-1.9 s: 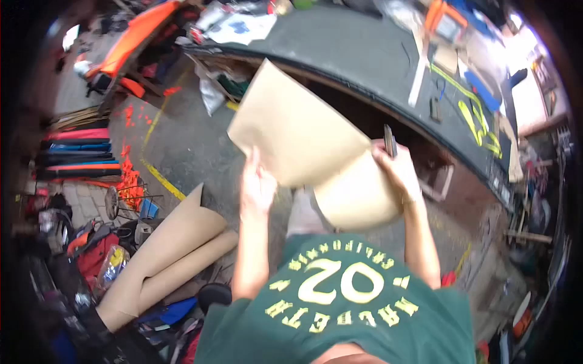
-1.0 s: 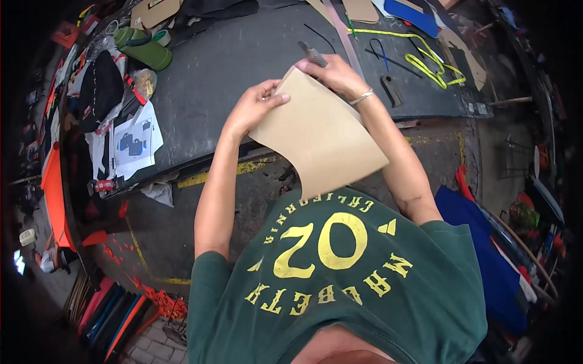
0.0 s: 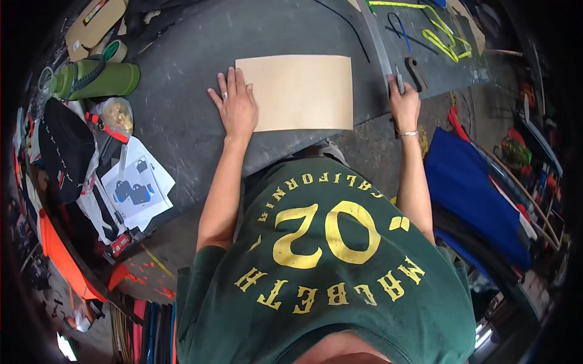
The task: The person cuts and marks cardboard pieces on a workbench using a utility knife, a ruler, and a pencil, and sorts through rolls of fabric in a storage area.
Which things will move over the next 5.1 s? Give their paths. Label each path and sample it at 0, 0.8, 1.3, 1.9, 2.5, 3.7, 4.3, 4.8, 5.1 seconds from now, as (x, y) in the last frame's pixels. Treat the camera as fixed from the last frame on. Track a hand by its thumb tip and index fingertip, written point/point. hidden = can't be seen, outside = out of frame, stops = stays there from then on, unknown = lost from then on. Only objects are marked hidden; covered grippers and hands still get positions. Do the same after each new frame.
utility knife: (400, 82) (357, 69) (352, 62) (353, 65) (348, 74) (347, 65) stops
long steel ruler: (381, 50) (339, 86) (339, 86) (339, 86) (338, 95) (345, 86) stops
left hand: (248, 86)/(242, 69) (259, 100)/(246, 77) (306, 109)/(290, 65) (333, 111)/(322, 68) (330, 104)/(316, 65) (301, 92)/(267, 60) (304, 94)/(274, 60) unknown
right hand: (390, 76)/(395, 91) (351, 81)/(356, 81) (349, 81)/(354, 76) (348, 83)/(354, 78) (349, 82)/(344, 62) (348, 83)/(341, 51) (346, 81)/(338, 55) (352, 84)/(344, 57) (345, 79)/(337, 54)

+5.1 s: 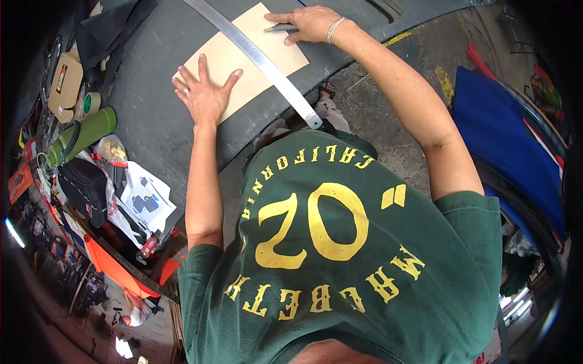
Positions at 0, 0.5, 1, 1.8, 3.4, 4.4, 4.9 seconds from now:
utility knife: (283, 28) (278, 25) (292, 39) (324, 79) stops
long steel ruler: (258, 57) (260, 49) (279, 45) (277, 38) (278, 39) (283, 41) (282, 42)
left hand: (241, 75)/(201, 57) (277, 72)/(238, 35) (289, 62)/(252, 19) (284, 46)/(258, 17) unknown
right hand: (288, 39)/(267, 17) (289, 42)/(266, 15) (297, 46)/(305, 36) (310, 82)/(311, 90) stops

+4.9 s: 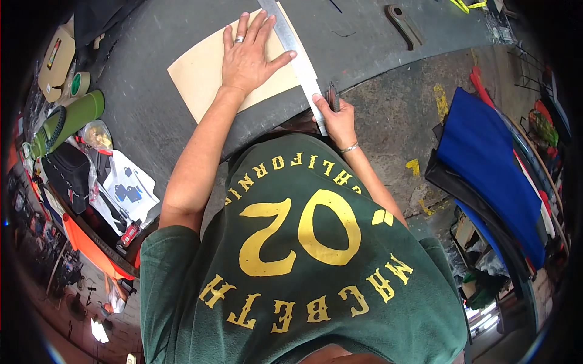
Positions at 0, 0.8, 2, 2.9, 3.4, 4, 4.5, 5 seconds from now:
utility knife: (332, 97) (337, 97) (347, 74) (286, 18) (285, 23) (317, 84) (357, 116) (377, 27)
long steel ruler: (296, 53) (292, 46) (280, 26) stops
thin cardboard offcut: hidden hidden hidden hidden hidden hidden (326, 43) (334, 28)
left hand: (295, 55)/(272, 17) (294, 55)/(272, 17) (295, 57)/(272, 14) (295, 72)/(273, 15) (291, 64)/(273, 16) (292, 71)/(269, 18) (295, 74)/(271, 16) (331, 55)/(317, 37)
right hand: (315, 96)/(316, 105) (322, 97)/(320, 103) (340, 92)/(354, 61) (289, 29)/(288, 6) (291, 38)/(287, 13) (320, 105)/(321, 76) (344, 125)/(354, 118) (382, 48)/(395, 32)

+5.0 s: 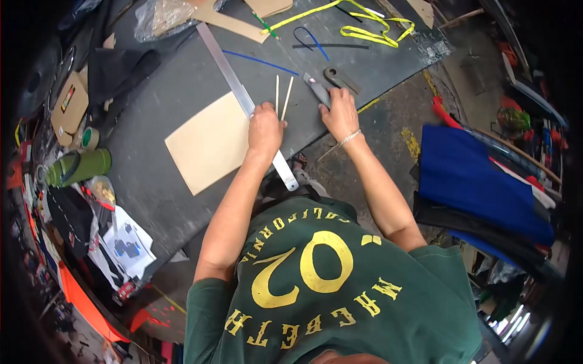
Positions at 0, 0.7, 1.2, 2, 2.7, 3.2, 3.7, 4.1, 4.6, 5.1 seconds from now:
thin cardboard offcut: (283, 100) (281, 96) (280, 93) (272, 92) (275, 97) (260, 182) (229, 298) (172, 324) (113, 321) hidden
looped blue fabric strip: (312, 40) (303, 40) (293, 44) (244, 63) (286, 83) (262, 142) (202, 304) (173, 333) hidden hidden
long blue fabric strip: (261, 61) (261, 61) (261, 61) (272, 67) (296, 90) (259, 166) (202, 315) (172, 339) hidden hidden
black fabric strip: (332, 45) (332, 45) hidden hidden (303, 98) (239, 225) (206, 310) (176, 335) (127, 339) hidden
left hand: (283, 122)/(271, 110) (275, 121)/(273, 120) (278, 123)/(269, 114) (273, 116)/(271, 111) (277, 118)/(273, 115) (245, 173)/(248, 164) (219, 299)/(219, 293) (173, 320)/(168, 318) (119, 320)/(117, 314) (107, 273)/(105, 270)
right hand: (323, 107)/(330, 90) (314, 56)/(316, 50) (304, 49)/(300, 42) (254, 64)/(251, 57) (291, 78)/(286, 72) (260, 129)/(251, 130) (195, 290)/(195, 294) (167, 324)/(169, 321) (122, 331)/(116, 331) (117, 321)/(116, 316)

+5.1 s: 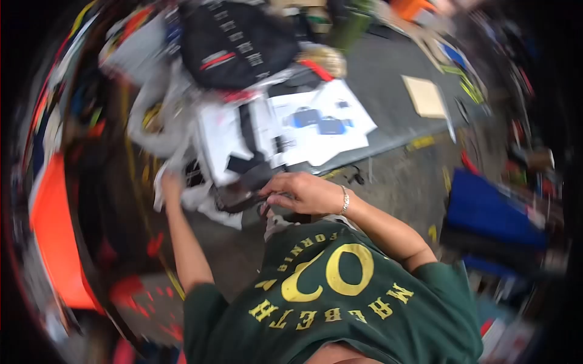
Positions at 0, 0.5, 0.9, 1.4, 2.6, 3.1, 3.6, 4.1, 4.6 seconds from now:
folded cardboard sheet: (424, 96) (424, 96) (424, 96) (421, 99) (439, 37) (435, 51) stops
long steel ruler: (446, 114) (446, 114) (446, 114) (446, 114) (472, 113) (477, 100) stops
curved black fabric strip: (460, 75) (460, 75) (460, 75) (460, 75) (460, 75) (460, 75) (438, 53) stops
U-shaped cardboard template: (423, 42) (423, 42) (423, 42) (423, 42) (423, 42) (423, 42) (423, 42) (412, 35) (430, 31)
left hand: (174, 170)/(167, 168) (354, 132)/(346, 123) (435, 141)/(427, 137) (428, 93)/(411, 87) (457, 47)/(453, 45) (457, 60)/(451, 57) (448, 52)/(445, 51) (419, 40)/(410, 34) (435, 32)/(430, 30)
right hand: (272, 202)/(266, 196) (414, 198)/(407, 191) (454, 204)/(450, 199) (462, 143)/(466, 139) (487, 147)/(489, 147) (485, 118)/(487, 117) (471, 86)/(472, 80) (478, 86)/(477, 86) (476, 94)/(475, 93)

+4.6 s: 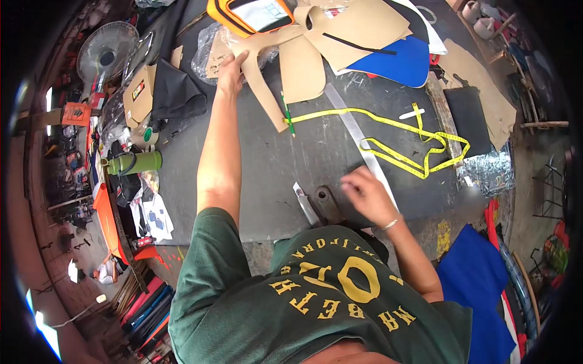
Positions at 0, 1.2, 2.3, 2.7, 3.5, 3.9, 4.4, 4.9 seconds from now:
U-shaped cardboard template: (251, 50) (224, 145) (195, 165) (209, 164) (213, 155) (206, 141) (211, 152) (218, 161)
dark slotted metal weight: (328, 205) (328, 205) (328, 205) (328, 205) (316, 204) (316, 180) (306, 187) (294, 194)
green pencil: (288, 114) (288, 114) (288, 114) (288, 114) (288, 114) (288, 114) (280, 109) (329, 109)
left hand: (246, 52)/(246, 50) (173, 191)/(173, 182) (225, 153)/(223, 134) (241, 157)/(240, 141) (243, 154)/(237, 136) (237, 133)/(239, 124) (257, 172)/(252, 150) (262, 189)/(260, 163)
right hand: (346, 188)/(346, 182) (252, 178)/(242, 156) (262, 200)/(268, 178) (272, 207)/(265, 197) (314, 208)/(316, 201) (315, 171)/(319, 165) (282, 126)/(285, 115) (329, 122)/(330, 113)

